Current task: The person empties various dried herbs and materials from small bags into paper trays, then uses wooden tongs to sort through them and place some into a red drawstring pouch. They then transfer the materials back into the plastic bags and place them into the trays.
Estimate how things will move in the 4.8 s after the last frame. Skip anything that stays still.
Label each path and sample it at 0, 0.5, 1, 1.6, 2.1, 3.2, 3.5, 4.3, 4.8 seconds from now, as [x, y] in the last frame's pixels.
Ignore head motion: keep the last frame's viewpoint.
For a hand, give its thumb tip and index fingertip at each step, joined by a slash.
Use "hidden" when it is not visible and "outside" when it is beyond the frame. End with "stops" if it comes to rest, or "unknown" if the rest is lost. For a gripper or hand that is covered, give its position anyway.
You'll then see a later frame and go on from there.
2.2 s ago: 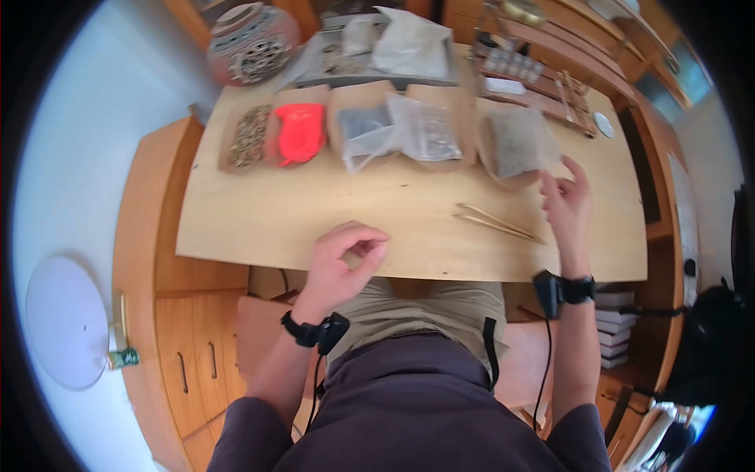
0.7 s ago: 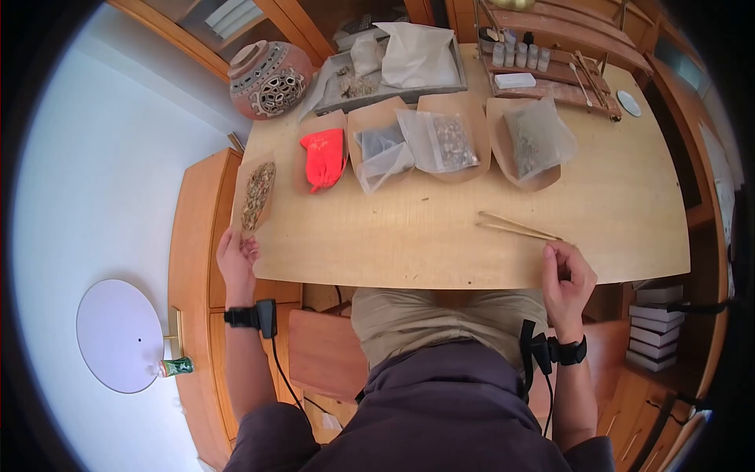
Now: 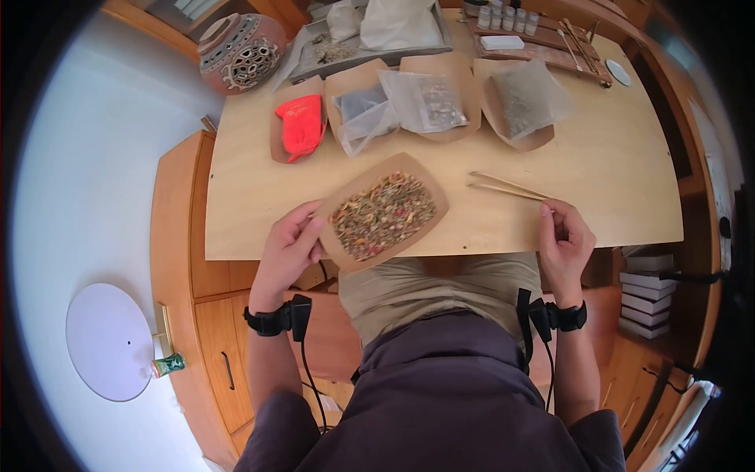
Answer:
brown paper tray for mixed dried herbs: [382, 212] [412, 191] stops
translucent plastic bag: [293, 57] [293, 57] [301, 42] [277, 50] [321, 120] [480, 225] [470, 247] [452, 292] [454, 264]
left hand: [319, 220]/[328, 205] [284, 97]/[279, 94] [303, 64]/[284, 68] [260, 55]/[255, 58] [252, 177]/[259, 172] [414, 264]/[416, 256] [398, 266]/[402, 252] [372, 279]/[386, 266] [374, 263]/[365, 224]
right hand: [546, 208]/[545, 206] [548, 206]/[547, 206] [549, 208]/[550, 207] [548, 206]/[549, 207] [552, 206]/[551, 204] [542, 249]/[535, 243] [529, 263]/[525, 247] [505, 299]/[508, 274] [510, 287]/[507, 279]

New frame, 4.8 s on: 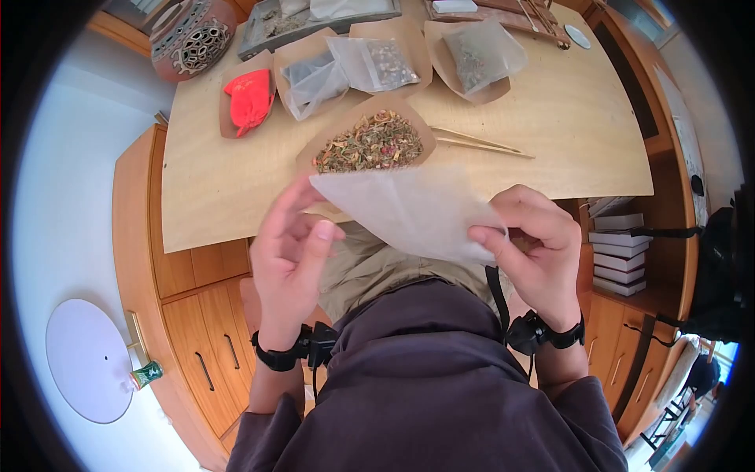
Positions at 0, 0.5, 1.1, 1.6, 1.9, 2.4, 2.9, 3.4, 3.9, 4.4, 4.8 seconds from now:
translucent plastic bag: [413, 212] [423, 194] [349, 166] [318, 167] [321, 173] [327, 171] [346, 171] [329, 187] [332, 190] [310, 193] [299, 189]
left hand: [326, 220]/[314, 181] [363, 233]/[365, 222] [364, 259]/[284, 170] [343, 244]/[259, 164] [334, 241]/[268, 164] [339, 246]/[271, 173] [358, 249]/[286, 169] [360, 252]/[273, 150] [360, 249]/[285, 166] [340, 240]/[269, 171] [316, 226]/[259, 179]
right hand: [477, 232]/[474, 223] [478, 218]/[475, 210] [388, 187]/[382, 170] [354, 191]/[340, 123] [351, 198]/[334, 135] [358, 182]/[357, 115] [373, 144]/[370, 107] [363, 176]/[345, 142] [353, 186]/[343, 138] [338, 197]/[325, 138] [392, 168]/[381, 108]

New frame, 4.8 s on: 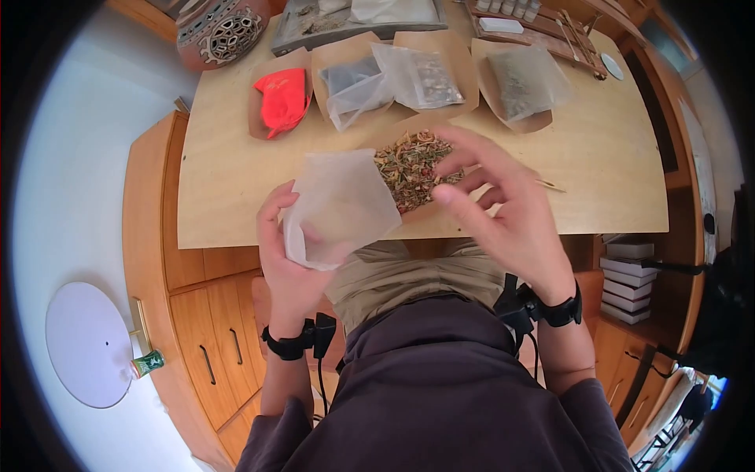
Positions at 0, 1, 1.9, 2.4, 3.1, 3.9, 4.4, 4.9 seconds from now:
brown paper tray for mixed dried herbs: [413, 169] [400, 177] [425, 196] [426, 195] [439, 217] [441, 233] [462, 234] [449, 223]
translucent plastic bag: [339, 206] [293, 194] [306, 201] [300, 199] [332, 209] [369, 221] [407, 226] [390, 219]
left hand: [353, 247]/[296, 191] [311, 224]/[255, 189] [326, 236]/[263, 186] [316, 233]/[259, 187] [355, 244]/[295, 188] [338, 226]/[324, 177] [347, 212]/[384, 186] [339, 211]/[381, 188]
right hand: [444, 200]/[438, 137] [464, 222]/[456, 203] [453, 252]/[472, 193] [451, 241]/[476, 197] [476, 271]/[514, 239] [473, 276]/[496, 230] [492, 288]/[505, 171] [503, 281]/[486, 142]

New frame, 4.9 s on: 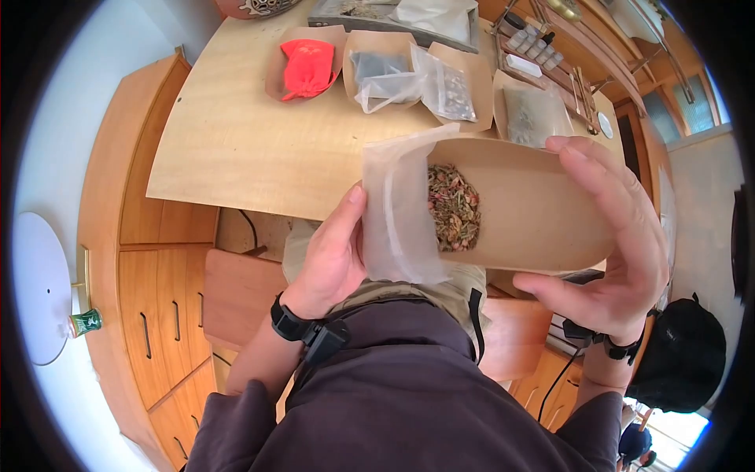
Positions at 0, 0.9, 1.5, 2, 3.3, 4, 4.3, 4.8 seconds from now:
brown paper tray for mixed dried herbs: [513, 206] [491, 226] [501, 226] [513, 218] [552, 297] [549, 331] [533, 267] [412, 165]
translucent plastic bag: [401, 206] [388, 204] [379, 201] [380, 197] [348, 175] [361, 182] [337, 177] [298, 168]
left hand: [356, 186]/[396, 176] [339, 182]/[383, 173] [330, 178]/[377, 168] [328, 179]/[373, 168] [356, 167]/[381, 159] [354, 162]/[394, 146] [322, 160]/[361, 142] [271, 163]/[300, 147]
right hand: [525, 271]/[562, 153] [510, 264]/[536, 175] [518, 263]/[561, 178] [528, 256]/[596, 162] [560, 312]/[580, 305] [565, 345]/[577, 322] [556, 315]/[581, 260] [486, 216]/[504, 176]

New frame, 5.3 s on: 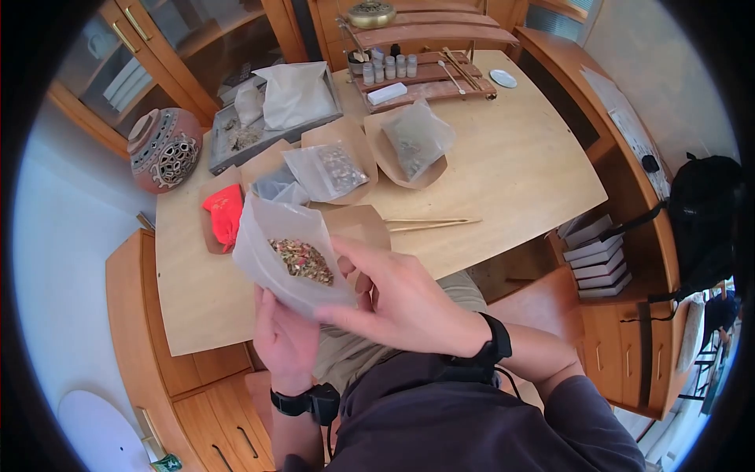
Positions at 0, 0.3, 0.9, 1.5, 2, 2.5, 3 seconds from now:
translucent plastic bag: [293, 256] [271, 231] [304, 224] stops
left hand: [260, 292]/[269, 252] [274, 301]/[274, 261] [269, 321]/[275, 283] [453, 226]/[518, 218] [584, 324]/[627, 283] [600, 205]/[598, 166] [608, 206]/[603, 147]
right hand: [329, 315]/[323, 249] [322, 237]/[303, 222] [346, 216]/[344, 187] [424, 332]/[407, 277] [620, 234]/[559, 184] [566, 245]/[586, 156] [710, 320]/[711, 190]

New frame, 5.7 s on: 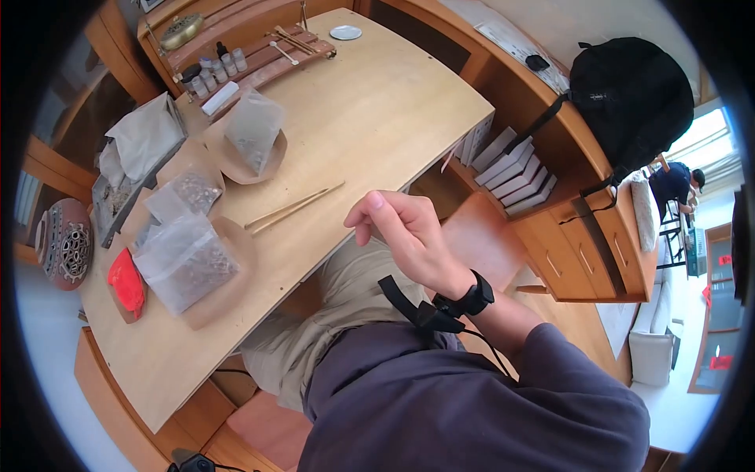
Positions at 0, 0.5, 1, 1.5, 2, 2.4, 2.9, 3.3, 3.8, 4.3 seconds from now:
brown paper tray for mixed dried herbs: [215, 274] [215, 274] [215, 274] [215, 274] [215, 274] [215, 274] [215, 274] [215, 274] [225, 301] [179, 329]
translucent plastic bag: [185, 262] [185, 262] [185, 262] [185, 262] [185, 262] [185, 262] [185, 262] [186, 260] [178, 274] [165, 291]

